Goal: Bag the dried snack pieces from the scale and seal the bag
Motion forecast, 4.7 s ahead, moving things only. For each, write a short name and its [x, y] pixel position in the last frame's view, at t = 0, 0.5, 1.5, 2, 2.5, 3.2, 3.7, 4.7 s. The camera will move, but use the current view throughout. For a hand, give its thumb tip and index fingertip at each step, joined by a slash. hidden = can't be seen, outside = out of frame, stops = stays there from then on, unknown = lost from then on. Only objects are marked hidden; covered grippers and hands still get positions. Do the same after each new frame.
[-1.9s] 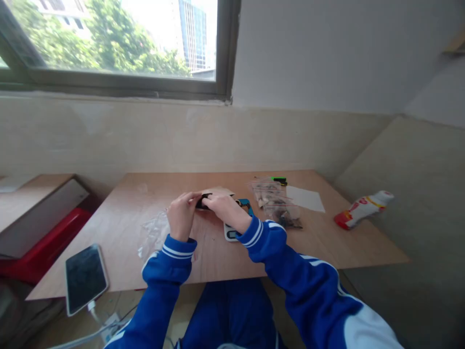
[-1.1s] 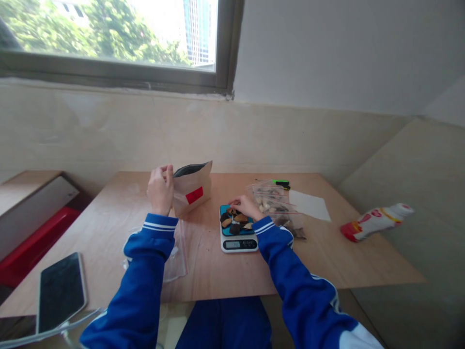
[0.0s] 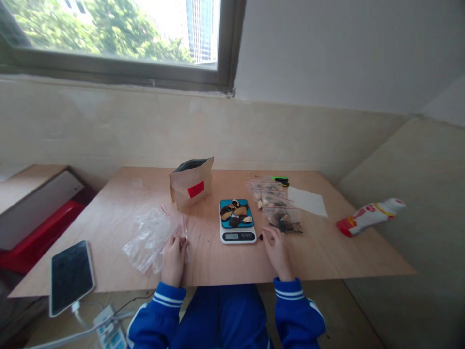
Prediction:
clear zip bag with red seal: [177, 236] [184, 237] [201, 225] [204, 219] [205, 220] [206, 222] [202, 220] [202, 222]
bunch of dried snack pieces: [235, 213] [235, 213] [235, 213] [233, 212] [236, 209] [214, 211] [200, 222] [201, 223]
left hand: [187, 241]/[187, 243] [194, 244]/[192, 246] [184, 221]/[179, 221] [189, 215]/[186, 214] [192, 218]/[190, 216] [200, 219]/[197, 218] [188, 220]/[186, 219] [189, 221]/[187, 220]
right hand: [265, 233]/[260, 229] [213, 252]/[210, 244] [238, 224]/[242, 204] [234, 218]/[237, 211] [240, 206]/[240, 207] [207, 207]/[210, 212] [226, 214]/[225, 202] [235, 202]/[238, 202]

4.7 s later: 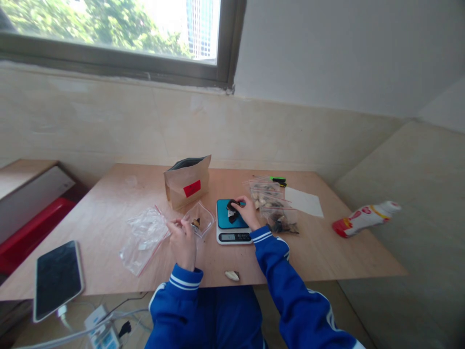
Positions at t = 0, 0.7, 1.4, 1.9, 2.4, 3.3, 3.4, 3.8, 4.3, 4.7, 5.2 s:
clear zip bag with red seal: [198, 223] [198, 224] [201, 226] [200, 227] [199, 227] [202, 230] [202, 229] [203, 231] [200, 231] [201, 231] [205, 248]
bunch of dried snack pieces: [196, 224] [197, 226] [202, 228] [201, 228] [200, 228] [203, 231] [203, 231] [204, 232] [201, 233] [203, 233] [212, 251]
right hand: [232, 202]/[235, 202] [223, 236]/[221, 229] [221, 212]/[216, 201] [230, 218]/[225, 210] [223, 208]/[219, 206] [228, 207]/[229, 207] [228, 207]/[229, 207] [229, 215]/[229, 214] [243, 213]/[239, 206] [239, 211]/[237, 209] [224, 240]/[217, 218]

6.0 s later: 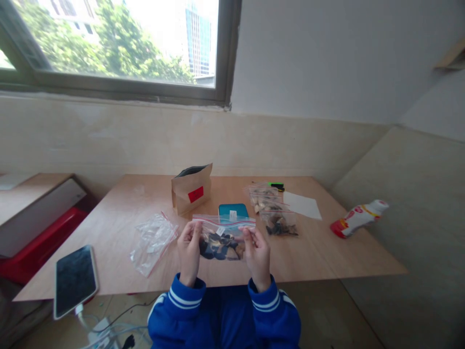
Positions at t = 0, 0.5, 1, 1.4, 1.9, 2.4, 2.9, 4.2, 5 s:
clear zip bag with red seal: [222, 238] [226, 235] [224, 241] [225, 239] [221, 239] [218, 237] [215, 238] stops
left hand: [200, 223]/[204, 230] [200, 222]/[202, 225] [198, 224]/[202, 230] [207, 230]/[207, 230] [203, 229]/[203, 229] [212, 227]/[212, 227] [212, 226]/[211, 227] [207, 228]/[206, 234] [209, 230]/[206, 225]
right hand: [244, 229]/[240, 230] [253, 223]/[248, 224] [243, 229]/[241, 230] [243, 228]/[240, 229] [241, 228]/[239, 229] [226, 222]/[224, 227] [217, 223]/[217, 228] [211, 228]/[210, 233] [219, 227]/[213, 235]

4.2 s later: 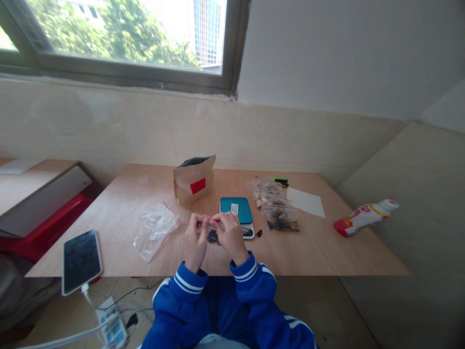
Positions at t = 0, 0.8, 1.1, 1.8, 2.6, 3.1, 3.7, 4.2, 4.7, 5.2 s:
clear zip bag with red seal: [213, 232] [214, 231] [213, 232] [213, 231] [213, 233] [213, 231] [219, 229] [252, 230] [296, 229] [297, 229]
bunch of dried snack pieces: [213, 237] [214, 235] [212, 236] [213, 235] [213, 237] [213, 236] [218, 235] [251, 237] [294, 233] [296, 234]
left hand: [208, 219]/[207, 225] [210, 221]/[207, 217] [209, 222]/[208, 225] [212, 223]/[212, 223] [208, 224]/[208, 224] [197, 219]/[200, 226] [196, 212]/[203, 217] [224, 215]/[238, 216] [195, 207]/[198, 203] [180, 164]/[177, 159]
right hand: [212, 220]/[211, 224] [220, 219]/[214, 226] [213, 227]/[212, 222] [217, 219]/[216, 223] [220, 222]/[215, 229] [226, 223]/[219, 228] [242, 218]/[237, 222] [272, 219]/[272, 218] [308, 221]/[318, 219] [263, 233]/[260, 234]

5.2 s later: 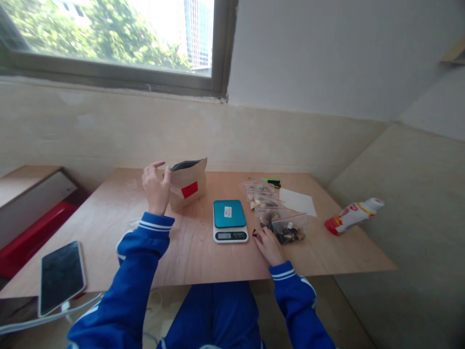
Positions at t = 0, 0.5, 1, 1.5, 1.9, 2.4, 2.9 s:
brown paper pouch with red label: [187, 184] [197, 188] [196, 199] [200, 205] [200, 205] [199, 200] [206, 195]
small dark snack piece: [254, 234] [230, 211] stops
left hand: [169, 168]/[166, 164] [189, 188]/[190, 185] [194, 209]/[196, 199] [200, 226]/[204, 213] [198, 223]/[202, 210] [196, 208]/[200, 200] [197, 193]/[199, 189]
right hand: [257, 236]/[254, 236] [233, 213]/[232, 212] [210, 217]/[199, 216] unknown

